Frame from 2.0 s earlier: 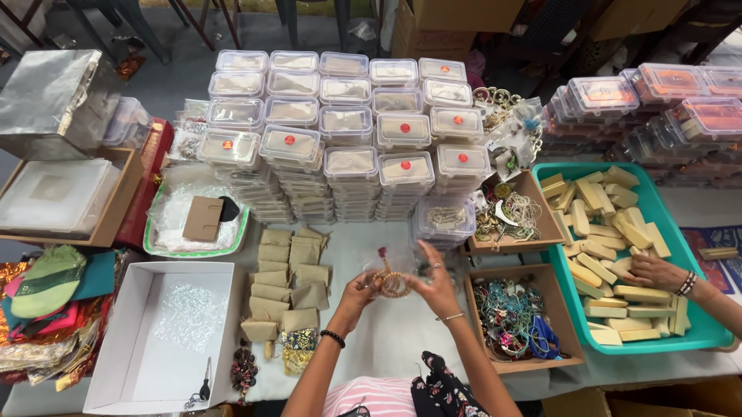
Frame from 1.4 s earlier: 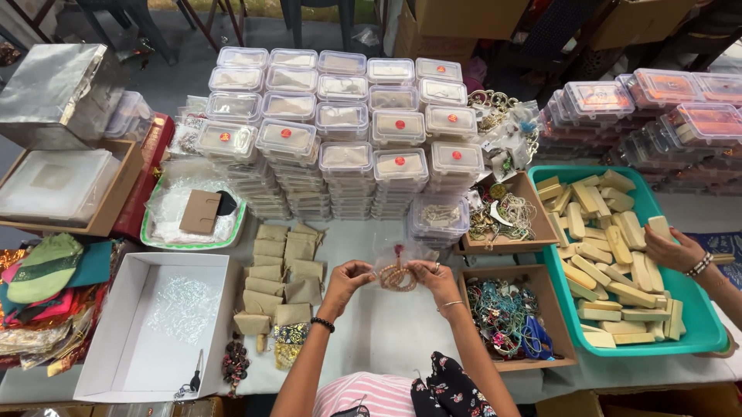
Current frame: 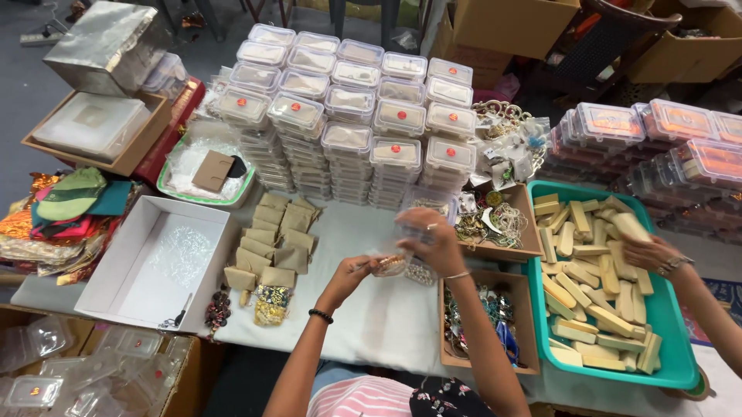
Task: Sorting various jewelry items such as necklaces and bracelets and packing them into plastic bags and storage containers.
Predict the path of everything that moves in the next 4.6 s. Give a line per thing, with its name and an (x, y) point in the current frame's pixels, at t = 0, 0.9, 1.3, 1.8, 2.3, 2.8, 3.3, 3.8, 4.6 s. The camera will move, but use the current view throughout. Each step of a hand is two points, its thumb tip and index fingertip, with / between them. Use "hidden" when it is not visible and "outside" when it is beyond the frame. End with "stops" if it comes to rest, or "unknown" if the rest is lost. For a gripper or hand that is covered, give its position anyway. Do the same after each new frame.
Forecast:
brown wooden bead necklace: (387, 265) (372, 261) (371, 265) (370, 264) (348, 253) (364, 223) (371, 230) (376, 238) (385, 257)
clear plastic bag: (394, 251) (370, 252) (365, 257) (360, 258) (360, 241) (373, 228) (388, 235) (387, 237) (396, 251)
left hand: (377, 266)/(384, 259) (353, 243)/(367, 236) (346, 244)/(359, 244) (342, 241)/(358, 235) (351, 231)/(375, 251) (354, 218)/(369, 221) (360, 225)/(375, 228) (365, 228)/(379, 224) (376, 236)/(391, 233)
right hand: (399, 245)/(403, 224) (391, 248)/(388, 237) (392, 253)/(387, 247) (390, 249)/(385, 241) (371, 232)/(365, 227) (386, 225)/(399, 220) (411, 234)/(424, 231) (400, 246)/(404, 240) (397, 260)/(418, 221)

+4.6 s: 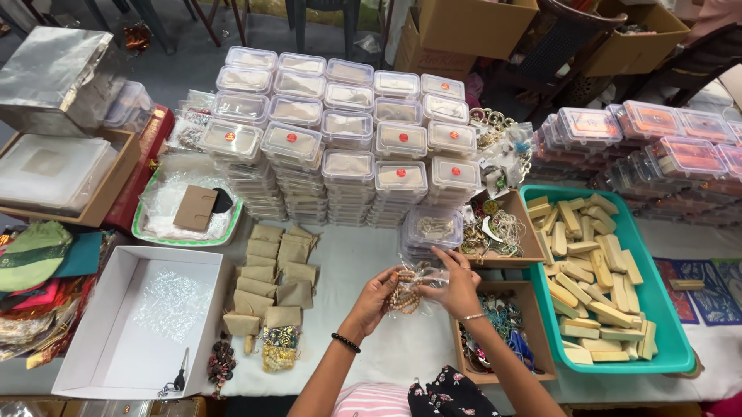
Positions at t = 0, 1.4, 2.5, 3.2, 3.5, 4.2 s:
brown wooden bead necklace: (405, 293) (403, 296) (403, 270) (396, 261) (388, 264) (386, 267)
clear plastic bag: (415, 286) (417, 285) (409, 266) (409, 259) (405, 262) (401, 263)
left hand: (394, 274)/(406, 267) (401, 265)/(418, 268) (385, 256)/(408, 256) (371, 248)/(397, 245) (374, 247)/(400, 243) (374, 257)/(388, 247)
right hand: (416, 295)/(432, 251) (438, 308)/(421, 302) (423, 293)/(405, 285) (422, 294)/(410, 282) (418, 295)/(400, 272) (425, 297)/(412, 283)

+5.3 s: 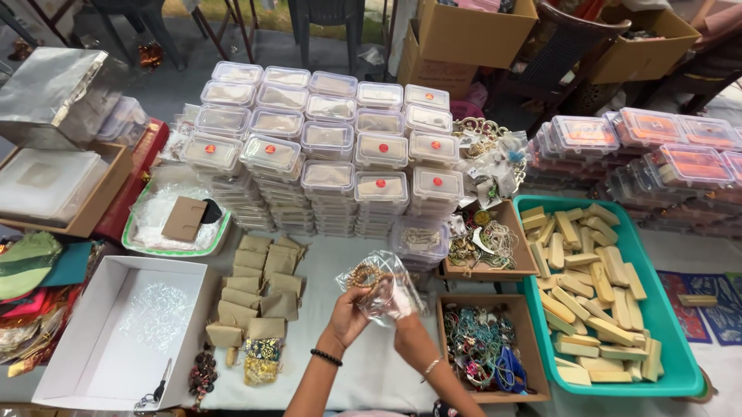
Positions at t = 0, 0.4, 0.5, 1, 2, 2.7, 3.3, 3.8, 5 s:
brown wooden bead necklace: (365, 276) (355, 296) (353, 295) (350, 297) hidden (343, 297) (338, 292) (338, 290) (344, 310)
clear plastic bag: (380, 286) (361, 303) (359, 302) (354, 301) (354, 298) (353, 304) stops
left hand: (362, 286)/(374, 282) (372, 332)/(361, 308) (370, 344)/(368, 316) (354, 328)/(360, 305) (361, 309)/(357, 298) (375, 328)/(375, 323) (345, 334)/(354, 316) (328, 321)/(334, 310) (330, 312)/(331, 318)
right hand: (399, 325)/(382, 297) (363, 342)/(359, 321) (363, 346)/(362, 325) (357, 332)/(352, 313) (355, 329)/(352, 314) (357, 332)/(356, 319) (374, 350)/(370, 335) (371, 308)/(361, 303) (354, 319)/(341, 308)

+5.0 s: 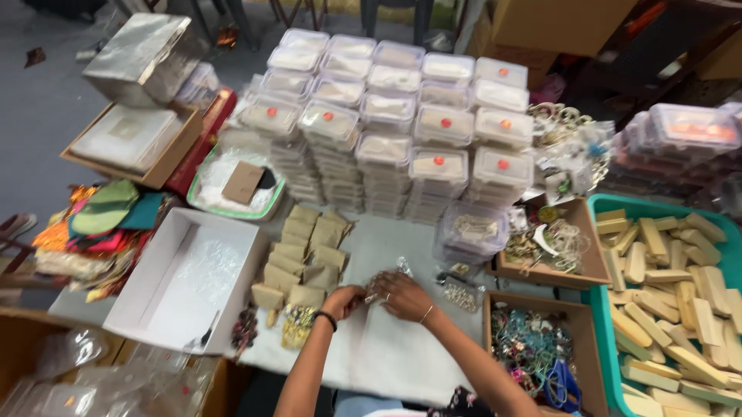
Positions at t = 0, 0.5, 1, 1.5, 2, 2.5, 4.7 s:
brown wooden bead necklace: (378, 290) (352, 296) (368, 277) (375, 273) (316, 235) (305, 216) (302, 205)
clear plastic bag: (383, 287) (352, 292) (368, 277) (377, 273) (316, 236) (311, 219) (307, 204)
left hand: (364, 291)/(363, 297) (343, 290)/(343, 278) (357, 275)/(352, 266) (363, 258)/(367, 262) (298, 221)/(302, 227) (291, 199)/(294, 210) (185, 275)/(183, 260)
right hand: (387, 300)/(375, 287) (361, 291)/(351, 286) (389, 283)/(392, 275) (402, 279)/(401, 276) (345, 230)/(343, 232) (329, 219)/(332, 220) unknown

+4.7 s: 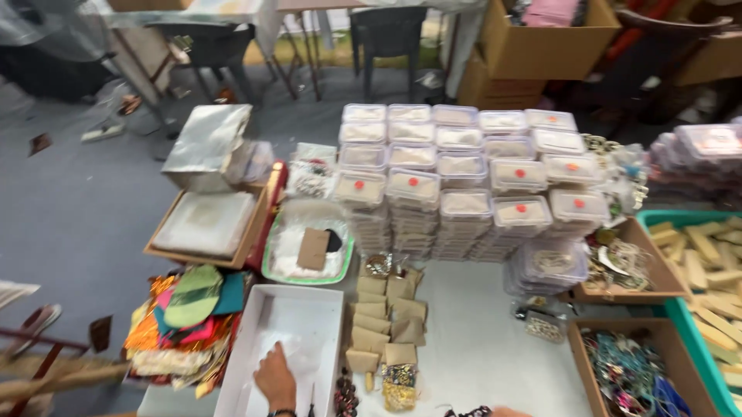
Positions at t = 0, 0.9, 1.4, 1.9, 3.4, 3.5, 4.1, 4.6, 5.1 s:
clear plastic bag: (292, 345) (449, 301) (519, 314) (538, 320) (503, 327) (492, 336) (483, 358) (482, 358) (475, 336)
teal bead strands: (626, 361) (626, 361) (626, 361) (626, 361) (626, 361) (626, 361) (667, 346) (683, 347) (683, 347)
left hand: (282, 360)/(277, 345) (464, 319)/(442, 304) (471, 310)/(468, 306) (492, 327)/(489, 323) (512, 337)/(515, 331) (504, 349)/(507, 341) (505, 377)/(504, 372) (503, 378)/(503, 372) (492, 347)/(491, 343)

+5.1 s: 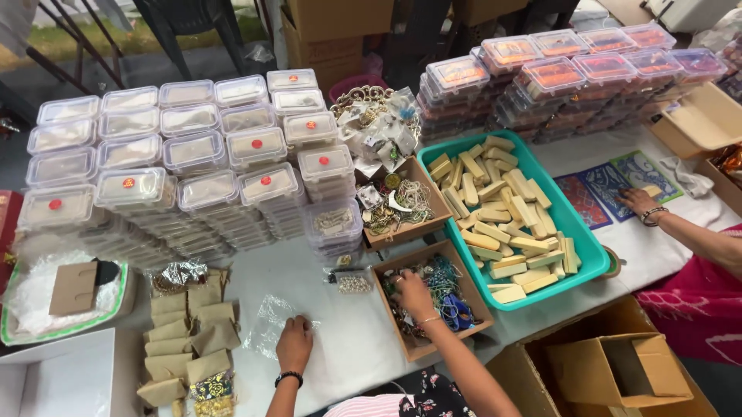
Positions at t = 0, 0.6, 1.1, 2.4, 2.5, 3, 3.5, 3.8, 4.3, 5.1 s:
clear plastic bag: (274, 324) (275, 325) (274, 327) (316, 372) (316, 372) (316, 372) (316, 372) (316, 372) (171, 298) (132, 326)
olive-gold bead jewelry: hidden (396, 281) (418, 274) (297, 316) (303, 314) (295, 330) (306, 312) (327, 310) (352, 321) hidden
left hand: (305, 326)/(304, 322) (308, 332)/(306, 327) (307, 335)/(305, 328) (296, 297)/(312, 295) (299, 295)/(300, 304) (288, 314)/(301, 312) (305, 297)/(311, 298) (299, 294)/(312, 300) (216, 288)/(189, 285) (162, 311)/(192, 301)
right hand: (399, 296)/(396, 279) (400, 294)/(393, 281) (428, 280)/(420, 272) (296, 322)/(292, 310) (301, 327)/(293, 300) (284, 333)/(283, 327) (295, 302)/(293, 298) (329, 293)/(320, 295) (349, 306)/(343, 308) (175, 327)/(184, 316)

